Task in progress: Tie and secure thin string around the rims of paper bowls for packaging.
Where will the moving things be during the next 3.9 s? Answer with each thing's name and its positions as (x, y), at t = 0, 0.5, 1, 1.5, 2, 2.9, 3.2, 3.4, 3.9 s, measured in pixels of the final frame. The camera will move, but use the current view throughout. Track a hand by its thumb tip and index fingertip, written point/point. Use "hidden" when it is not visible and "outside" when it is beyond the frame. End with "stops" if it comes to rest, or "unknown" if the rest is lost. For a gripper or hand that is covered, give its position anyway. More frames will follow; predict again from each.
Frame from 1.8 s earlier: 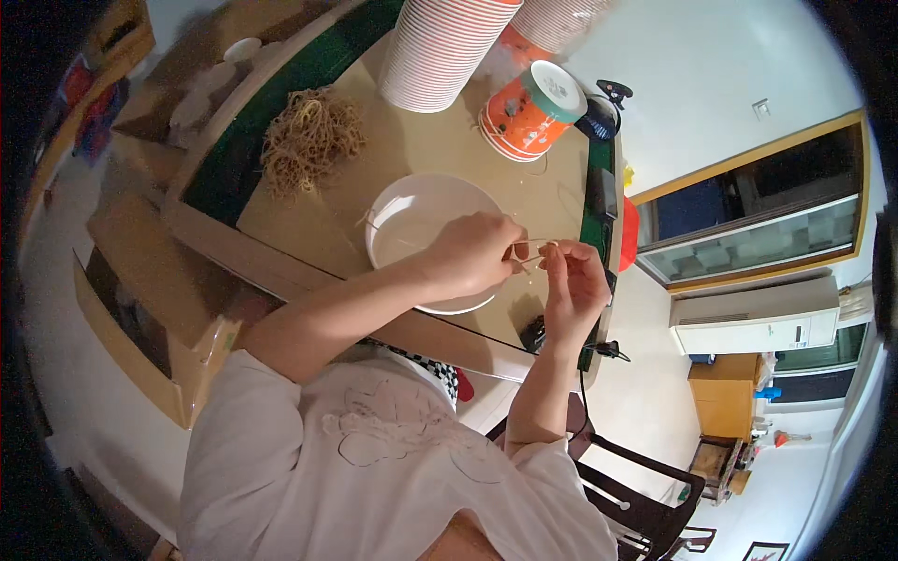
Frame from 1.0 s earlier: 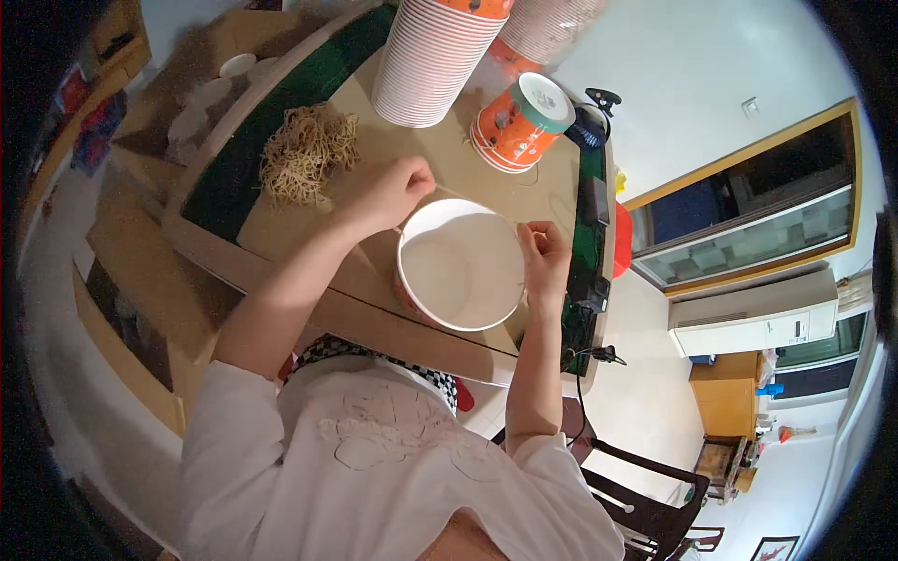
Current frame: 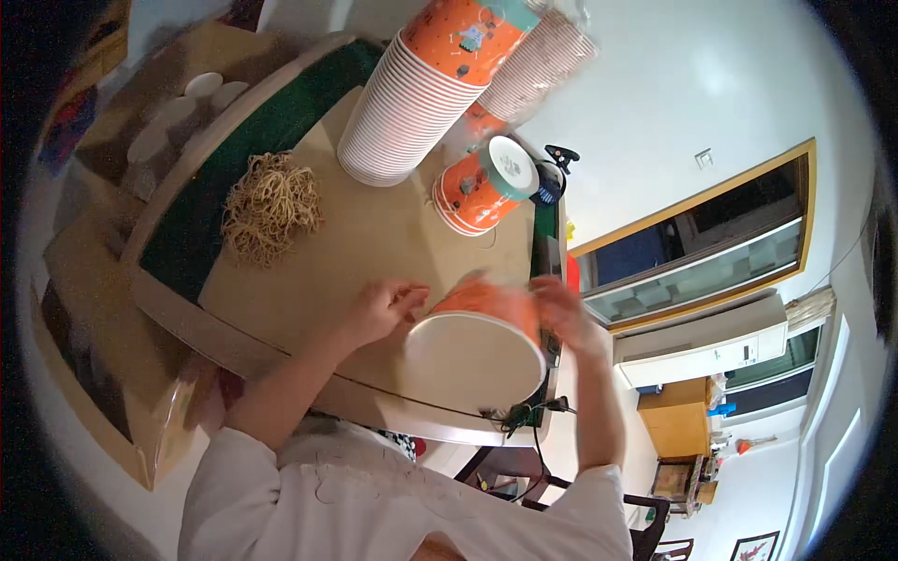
orange paper bowl: (477, 337) (519, 159) (498, 179) stops
orange paper bowl: (470, 35) (470, 35) (470, 35) (465, 46) (504, 125) (552, 257) (495, 288) (473, 299) (460, 330)
orange paper bowl: hidden hidden hidden hidden (512, 40) (446, 187) (409, 219) stops
left hand: (416, 297)/(413, 305) (391, 299)/(388, 297) (393, 304)/(389, 302) (394, 300)/(390, 298) (397, 295)/(391, 293) (420, 208)/(420, 198) (393, 263)/(397, 257) (390, 256)/(401, 248) (298, 308)/(298, 303)
right hand: (538, 307)/(533, 282) (549, 174)/(558, 152) (546, 79)/(561, 55) outside outside (585, 322)/(583, 317) (500, 346)/(493, 334) (477, 354)/(467, 345) (452, 381)/(449, 359)

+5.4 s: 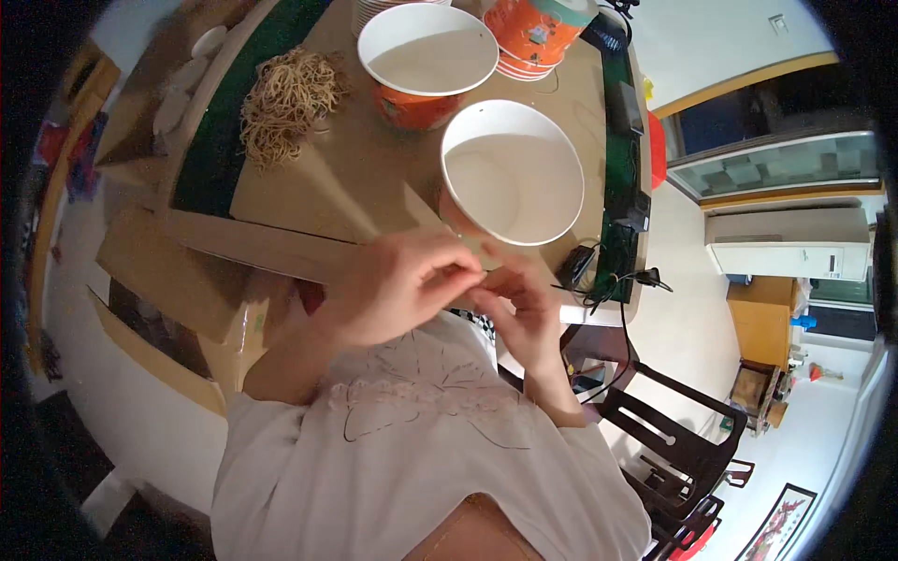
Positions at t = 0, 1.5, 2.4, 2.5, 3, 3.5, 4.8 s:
thin tan string: (474, 280) (494, 280) (485, 293) (494, 288) (516, 280) (517, 231) (538, 244)
left hand: (470, 276)/(467, 270) (479, 288)/(478, 283) (484, 291)/(478, 291) (487, 289)/(482, 288) (496, 302)/(496, 299) (526, 209)/(536, 204) (549, 217)/(546, 209)
right hand: (477, 295)/(479, 270) (527, 273)/(514, 278) (497, 269)/(479, 272) (511, 264)/(494, 267) (538, 254)/(528, 254) (524, 240)/(516, 239) (534, 247)/(534, 249)

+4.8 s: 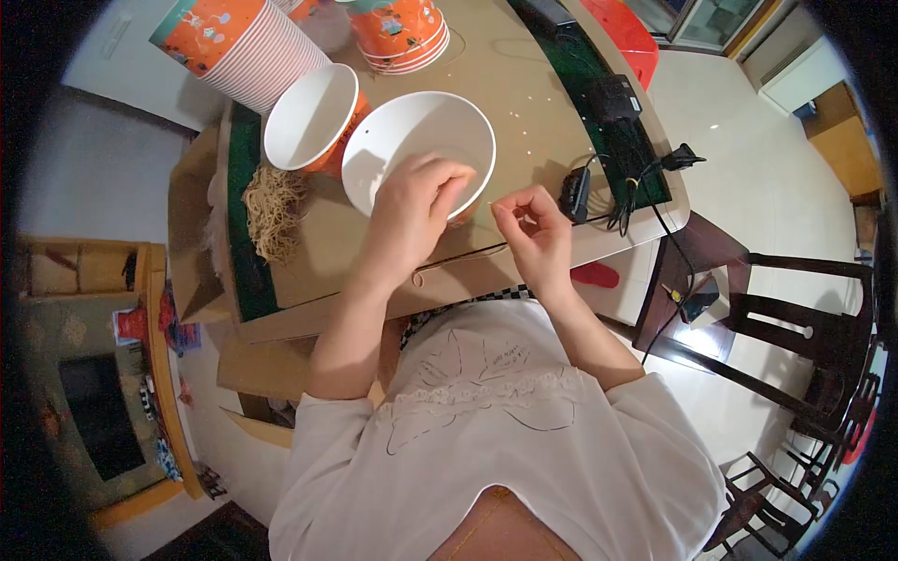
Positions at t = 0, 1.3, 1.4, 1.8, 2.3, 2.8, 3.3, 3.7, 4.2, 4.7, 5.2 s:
thin tan string: (487, 205) (448, 191) (441, 193) (467, 152) (463, 154) (457, 165) (463, 169) (465, 165) stops
left hand: (464, 178)/(462, 171) (460, 159)/(471, 165) (461, 159)/(472, 164) (461, 167)/(449, 167) (458, 177)/(450, 172) (453, 156)/(463, 165) (460, 168)/(463, 168) (447, 163)/(455, 168) (451, 172)/(452, 168) (448, 171)/(448, 169) (446, 165)/(442, 163)
right hand: (495, 207)/(499, 209) (458, 187)/(448, 173) (465, 162)/(458, 146) (468, 159)/(470, 152) (468, 153)/(465, 154) (474, 165)/(467, 154) (480, 172)/(467, 154) (477, 166)/(477, 164) (481, 163)/(484, 160) (476, 165)/(479, 160) (474, 167)/(477, 162)

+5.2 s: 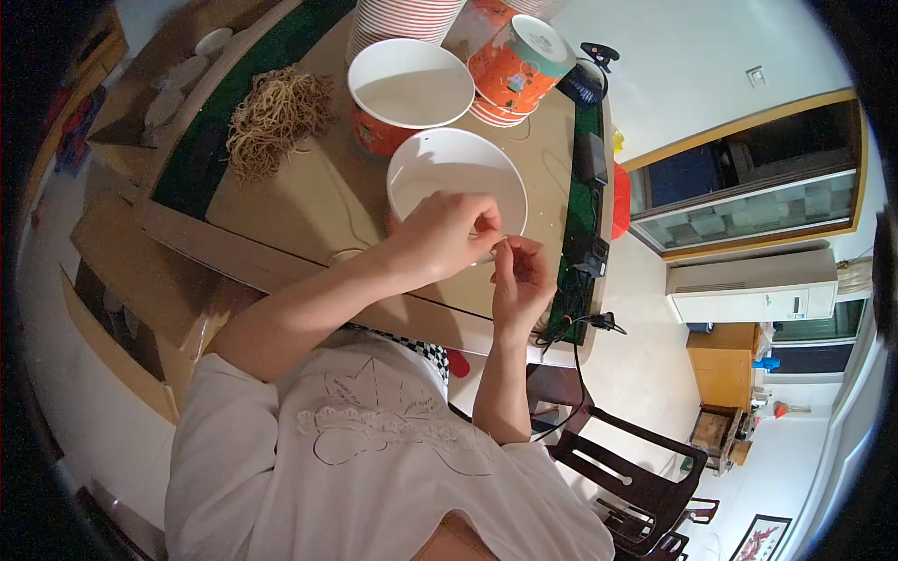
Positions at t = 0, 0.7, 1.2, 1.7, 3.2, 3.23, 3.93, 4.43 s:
orange paper bowl: (456, 182) (456, 182) (456, 182) (451, 191) (439, 187) stops
thin tan string: (502, 237) (502, 237) (501, 235) (506, 233) (536, 265) (536, 264) (471, 222) (473, 227)
left hand: (491, 231)/(487, 225) (493, 230)/(497, 221) (495, 225)/(489, 219) (501, 227)/(493, 223) (529, 247)/(524, 245) (530, 246)/(525, 242) (470, 161)/(467, 170) (479, 165)/(479, 175)
right hand: (499, 244)/(503, 242) (504, 241)/(505, 238) (493, 243)/(500, 241) (500, 240)/(501, 238) (506, 264)/(512, 254) (506, 264)/(511, 253) (490, 248)/(489, 231) (474, 250)/(476, 243)

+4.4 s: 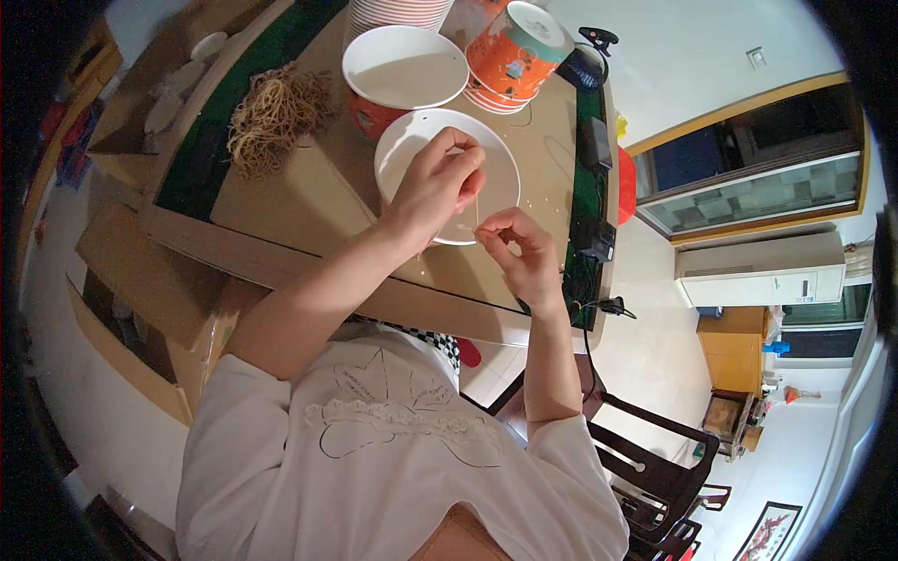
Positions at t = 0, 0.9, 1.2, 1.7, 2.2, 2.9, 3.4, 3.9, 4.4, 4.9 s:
orange paper bowl: (448, 175) (488, 202) (485, 185) stops
thin tan string: (477, 215) (426, 221) (437, 214) (460, 228) (453, 239) (446, 228) (445, 221) (444, 223) (450, 215) (456, 267)
left hand: (481, 152)/(481, 162) (421, 224)/(430, 214) (422, 248)/(434, 228) (448, 274)/(473, 259) (441, 282)/(463, 271) (465, 298)/(479, 287) (453, 265)/(455, 270) (468, 279)/(457, 283) (473, 281)/(466, 278) (487, 227)/(495, 220)
right hand: (480, 237)/(482, 230) (536, 175)/(531, 167) (505, 127)/(497, 117) (453, 294)/(442, 285) (488, 283)/(480, 270) (491, 305)/(506, 300) (473, 298)/(475, 290) (468, 291)/(471, 282) (473, 292)/(476, 287) (487, 260)/(486, 257)

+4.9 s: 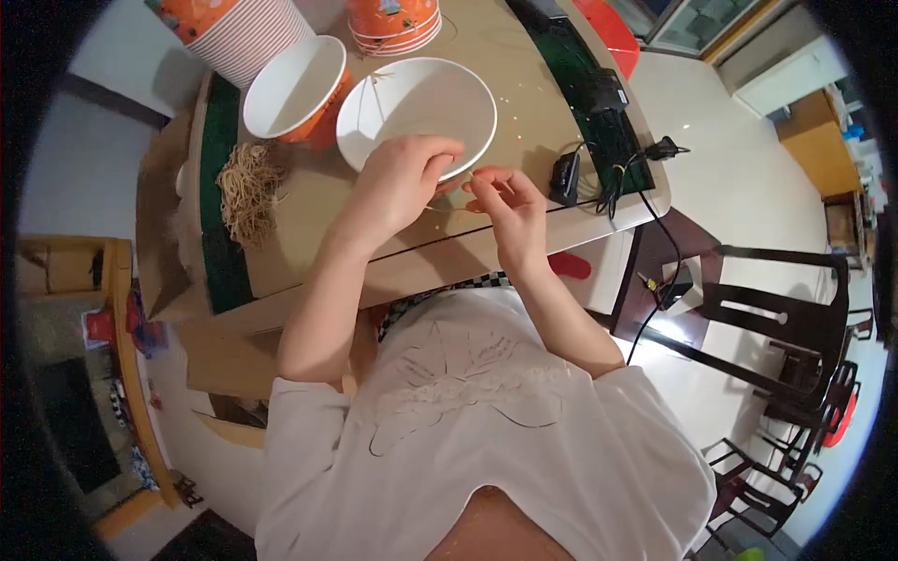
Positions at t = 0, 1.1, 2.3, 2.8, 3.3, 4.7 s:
orange paper bowl: (418, 121) (402, 126) (399, 134) (399, 134) (399, 134) (401, 127)
thin tan string: (449, 208) (441, 185) (389, 199) (428, 220) (397, 193) (438, 219)
left hand: (446, 154)/(454, 143) (439, 156)/(440, 154) (450, 240)/(451, 227) (412, 215)/(414, 203) (432, 227)/(432, 237) (438, 170)/(449, 164)
right hand: (478, 182)/(476, 179) (470, 181)/(471, 178) (462, 233)/(459, 220) (453, 230)/(456, 224) (455, 238)/(455, 225) (463, 181)/(461, 187)

